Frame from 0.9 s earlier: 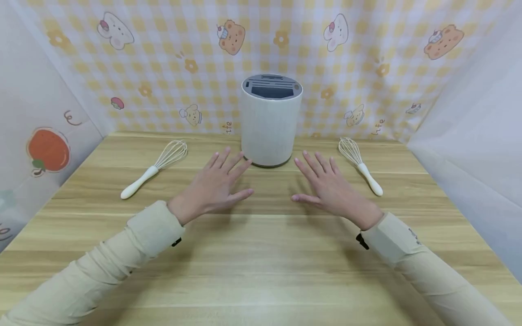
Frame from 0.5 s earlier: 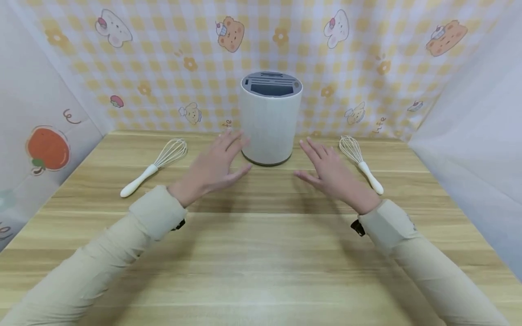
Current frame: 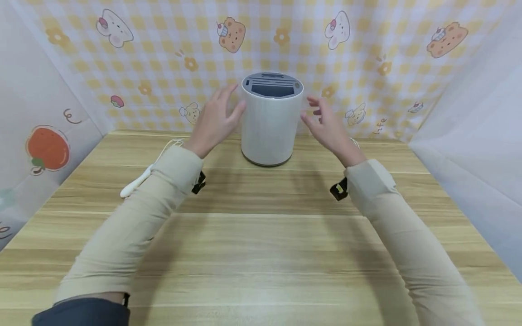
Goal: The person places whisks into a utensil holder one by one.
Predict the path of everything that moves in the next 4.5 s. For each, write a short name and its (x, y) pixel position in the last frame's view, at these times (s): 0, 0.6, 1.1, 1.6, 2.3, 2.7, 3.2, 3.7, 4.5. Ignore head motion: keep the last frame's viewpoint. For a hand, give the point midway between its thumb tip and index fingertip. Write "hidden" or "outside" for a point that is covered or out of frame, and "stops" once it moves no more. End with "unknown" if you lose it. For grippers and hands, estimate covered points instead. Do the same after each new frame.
white cylindrical utensil holder: (270, 120) (270, 120) (269, 120) (269, 121) (270, 127) (271, 133) (273, 138) (273, 144) (276, 157)
left hand: (238, 89) (238, 77) (241, 77) (241, 78) (240, 84) (240, 89) (242, 94) (243, 100) (244, 114)
right hand: (302, 104) (300, 80) (298, 81) (298, 82) (300, 88) (301, 93) (304, 98) (306, 104) (312, 118)

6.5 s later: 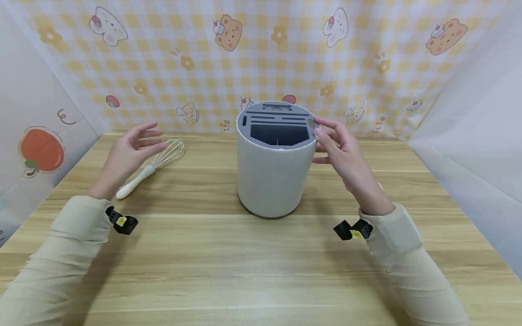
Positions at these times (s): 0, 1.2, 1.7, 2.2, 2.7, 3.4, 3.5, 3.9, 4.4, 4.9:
white whisk: (150, 168) (151, 168) (152, 167) (154, 163) (167, 145) (182, 109) (183, 106) (190, 93) (211, 90) (224, 96)
left hand: (157, 132) (151, 162) (152, 164) (152, 159) (161, 140) (175, 106) (175, 103) (183, 90) (205, 87) (222, 98)

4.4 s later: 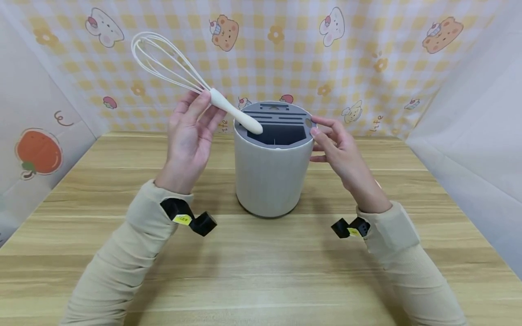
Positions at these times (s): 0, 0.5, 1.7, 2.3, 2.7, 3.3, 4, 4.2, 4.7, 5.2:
white whisk: (206, 90) (220, 96) (236, 98) (249, 114) (255, 116) (258, 122) stops
left hand: (201, 87) (218, 97) (218, 74) (237, 89) (246, 101) (253, 118) (247, 116) (234, 110) (235, 116) (236, 115)

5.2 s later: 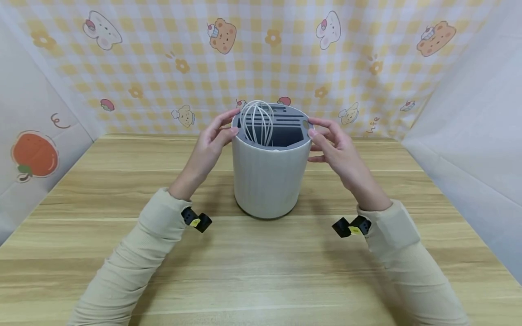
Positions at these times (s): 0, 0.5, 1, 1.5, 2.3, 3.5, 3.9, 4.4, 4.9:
white whisk: hidden (357, 164) (357, 164) (357, 164) (357, 164) (356, 156) (351, 147) (349, 135) (358, 116)
right hand: (307, 124) (336, 117) (360, 134) (360, 155) (354, 162) (355, 155) (351, 148) (349, 135) (356, 116)

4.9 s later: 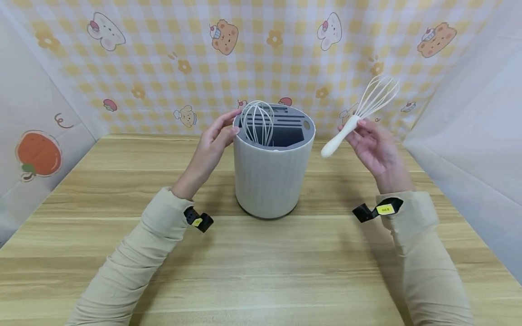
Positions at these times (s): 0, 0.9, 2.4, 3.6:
white whisk: (357, 117) (348, 98) (305, 114) (296, 121)
right hand: (357, 117) (342, 101) (309, 100) (296, 115)

